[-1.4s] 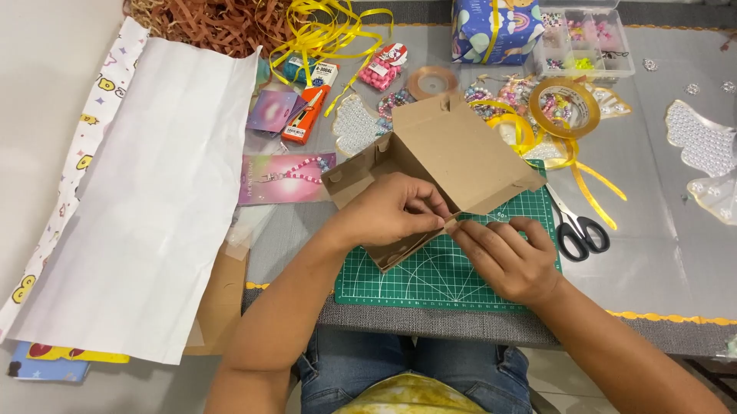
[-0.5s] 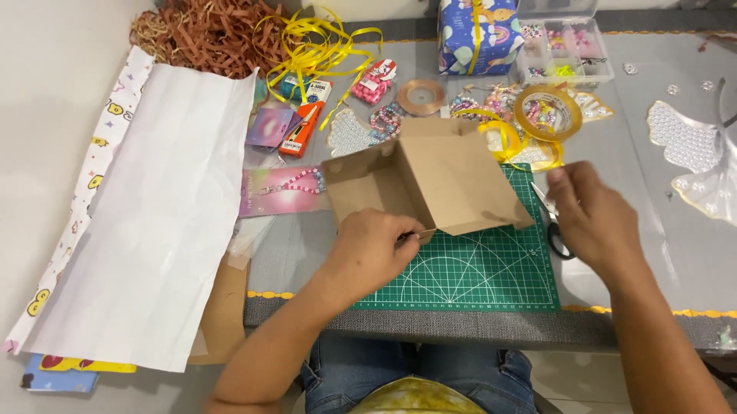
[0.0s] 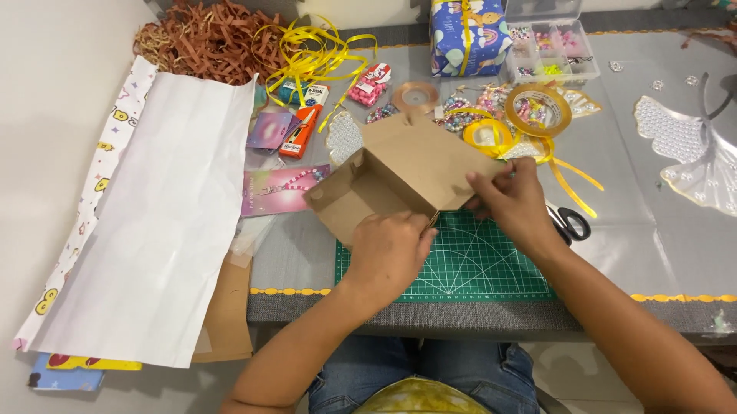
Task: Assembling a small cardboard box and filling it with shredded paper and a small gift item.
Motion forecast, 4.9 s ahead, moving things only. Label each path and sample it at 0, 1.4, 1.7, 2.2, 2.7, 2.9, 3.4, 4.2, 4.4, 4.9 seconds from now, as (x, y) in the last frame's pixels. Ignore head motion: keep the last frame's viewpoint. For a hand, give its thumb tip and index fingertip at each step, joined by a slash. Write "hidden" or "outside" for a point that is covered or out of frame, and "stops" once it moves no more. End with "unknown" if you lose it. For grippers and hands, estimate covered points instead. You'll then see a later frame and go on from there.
brown cardboard box: (403, 184) (418, 157) (416, 156) (416, 166) (416, 167) (408, 166) stops
left hand: (432, 231)/(419, 241) (355, 134)/(346, 105) (377, 137)/(354, 103) (350, 138)/(338, 116) (352, 139)/(351, 121) (355, 142)/(320, 113) (346, 137)/(343, 130) (357, 144)/(351, 146) stops
right hand: (472, 173)/(500, 173) (337, 98)/(369, 87) (364, 99)/(366, 99) (363, 132)/(362, 132) (358, 140)/(361, 143) (362, 122)/(366, 138) (364, 123)/(372, 135) (372, 131)/(370, 140) (371, 131)/(369, 139) (365, 149)/(366, 143)

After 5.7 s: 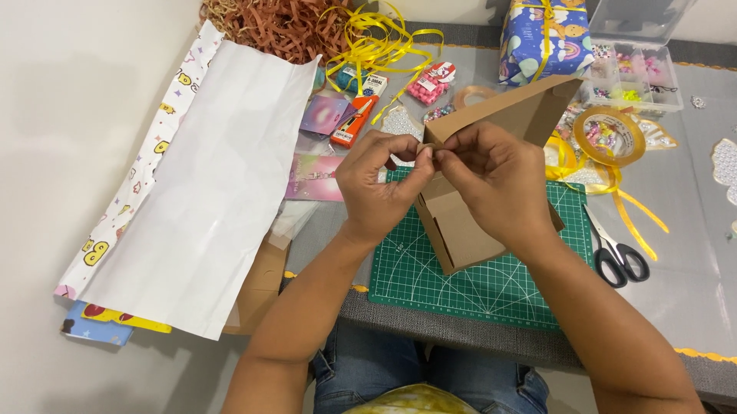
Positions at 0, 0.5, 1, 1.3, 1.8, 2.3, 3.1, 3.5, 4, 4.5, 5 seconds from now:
brown cardboard box: (484, 177) (486, 176) (489, 175) (488, 173) (489, 171) (494, 168) (500, 173) (502, 172) (499, 174) (499, 174) (484, 178)
left hand: (430, 148)/(421, 150) (432, 146)/(428, 145) (436, 151)/(433, 149) (432, 146)/(422, 140) (436, 145)/(428, 141) (431, 141)/(437, 110) (417, 133)/(442, 111) (432, 140)/(459, 124) (431, 142)/(439, 116) (431, 141)/(434, 101) (420, 113)/(431, 76)
right hand: (441, 156)/(444, 153) (443, 149)/(447, 147) (444, 158)/(446, 149) (450, 146)/(443, 143) (452, 142)/(449, 140) (443, 150)/(442, 144) (445, 140)/(440, 140) (445, 146)/(442, 140) (432, 148)/(439, 145) (442, 147)/(445, 145) (546, 134)/(558, 126)

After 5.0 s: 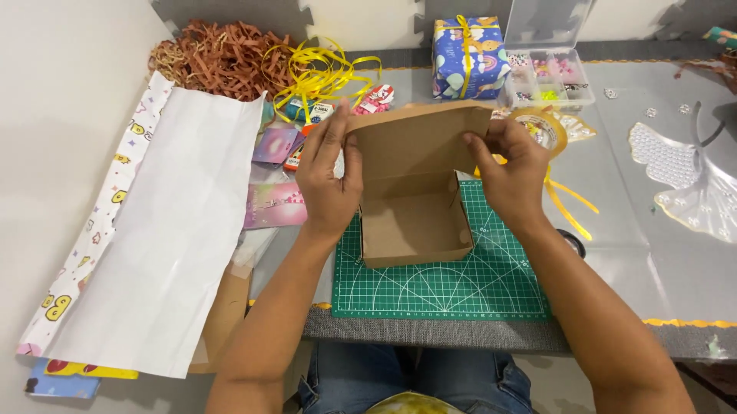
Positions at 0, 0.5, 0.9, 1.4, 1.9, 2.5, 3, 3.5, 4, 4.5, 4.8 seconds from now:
brown cardboard box: (417, 186) (421, 192) (415, 181) (388, 180) (381, 157) (376, 150) stops
left hand: (348, 136)/(347, 103) (435, 133)/(466, 133) (453, 174)/(459, 164) (462, 125)/(448, 146) (438, 120)/(433, 126) (434, 137)/(435, 145) (409, 140)/(402, 153) (416, 138)/(410, 137) (419, 139)/(414, 140) stops
right hand: (468, 140)/(477, 132) (488, 142)/(491, 129) (487, 130)/(490, 127) (447, 146)/(454, 146) (444, 122)/(447, 116) (451, 125)/(446, 121) (438, 131)/(435, 125) (433, 136)/(435, 130) (434, 134)/(433, 129) stops

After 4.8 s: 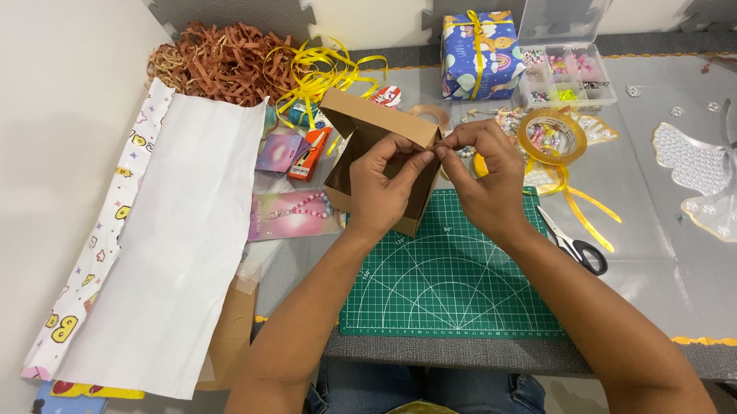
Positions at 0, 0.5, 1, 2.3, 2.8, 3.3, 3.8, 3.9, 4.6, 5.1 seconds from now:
brown cardboard box: (380, 161) (380, 161) (379, 163) (382, 164) (379, 169) (382, 174) (380, 174) (382, 174) (393, 179) (433, 200)
left hand: (435, 149)/(431, 150) (437, 151)/(434, 151) (440, 154)/(436, 154) (429, 149)/(427, 150) (436, 154)/(436, 153) (433, 155)/(435, 150) (426, 155)/(434, 148) (419, 157)/(428, 156) (347, 138)/(352, 129) (375, 141)/(375, 153)
right hand: (443, 146)/(443, 143) (448, 147)/(447, 145) (448, 146)/(447, 144) (436, 152)/(447, 146) (428, 156)/(435, 125) (434, 155)/(437, 119) (433, 155)/(435, 116) (436, 155)/(447, 115) (449, 154)/(455, 109) (479, 140)/(494, 114)

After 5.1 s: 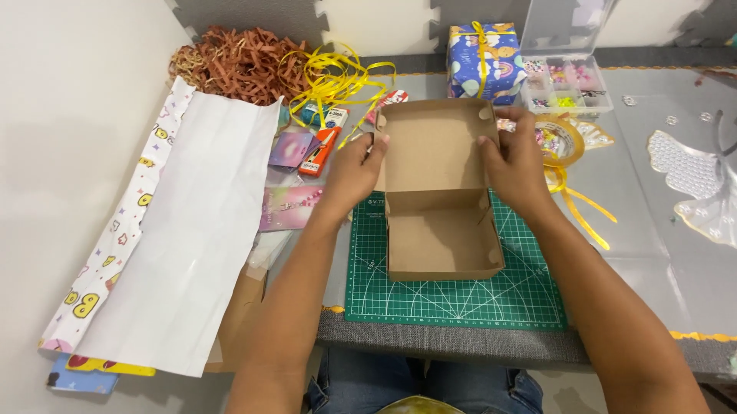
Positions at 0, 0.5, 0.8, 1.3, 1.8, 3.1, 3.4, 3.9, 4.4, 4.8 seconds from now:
brown cardboard box: (439, 193) (444, 203) (454, 218) stops
bunch of rust-brown shredded paper: (258, 64) (258, 64) (258, 64) (258, 64) (260, 71) hidden outside (273, 38) (291, 35) (294, 68)
clump of tan and brown shredded paper: hidden hidden hidden hidden hidden hidden hidden hidden (276, 118) (286, 134)
left hand: (385, 139)/(384, 151) (363, 128)/(387, 173) (355, 146)/(375, 153) (358, 152)/(374, 162) (337, 138)/(358, 150) (282, 77)/(191, 62) (247, 36)/(236, 18) (271, 32)/(277, 15) (248, 87)/(239, 59) (257, 100)/(235, 54)
right hand: (484, 140)/(498, 115) (487, 138)/(505, 127) (424, 139)/(432, 116) (262, 82)/(271, 70) (273, 66)/(269, 52) unknown

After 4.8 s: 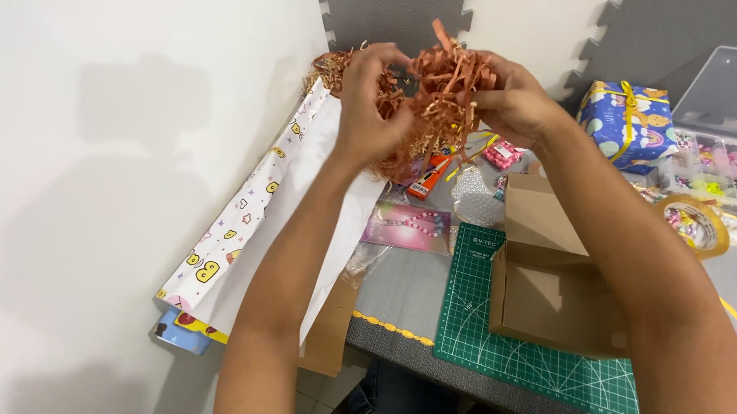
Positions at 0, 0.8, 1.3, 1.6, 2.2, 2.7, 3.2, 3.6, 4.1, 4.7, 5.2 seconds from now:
bunch of rust-brown shredded paper: (447, 87) (494, 112) (520, 119) (516, 124) (523, 122) (523, 125) (488, 124) (491, 128) (492, 127) (502, 126) (495, 129)
clump of tan and brown shredded paper: (397, 147) (397, 147) (397, 147) (397, 147) (397, 147) (412, 121) (417, 86) (432, 87) stops
left hand: (406, 110)/(404, 66) (361, 78)/(364, 85) (293, 48)/(296, 46) (279, 54)/(279, 50) (349, 71)/(346, 62) (382, 123)/(383, 113) (475, 72)/(467, 61) (428, 52)/(432, 58) (436, 65)/(431, 43) (482, 142)/(476, 134) (371, 87)/(376, 85)
right hand: (462, 103)/(453, 61) (517, 106)/(507, 89) (539, 103)/(528, 95) (532, 112)/(529, 106) (544, 109)/(536, 100) (543, 107)/(534, 104) (505, 105)/(500, 100) (510, 106)/(502, 107) (518, 108)/(506, 101) (525, 100)/(505, 98) (541, 108)/(532, 104)

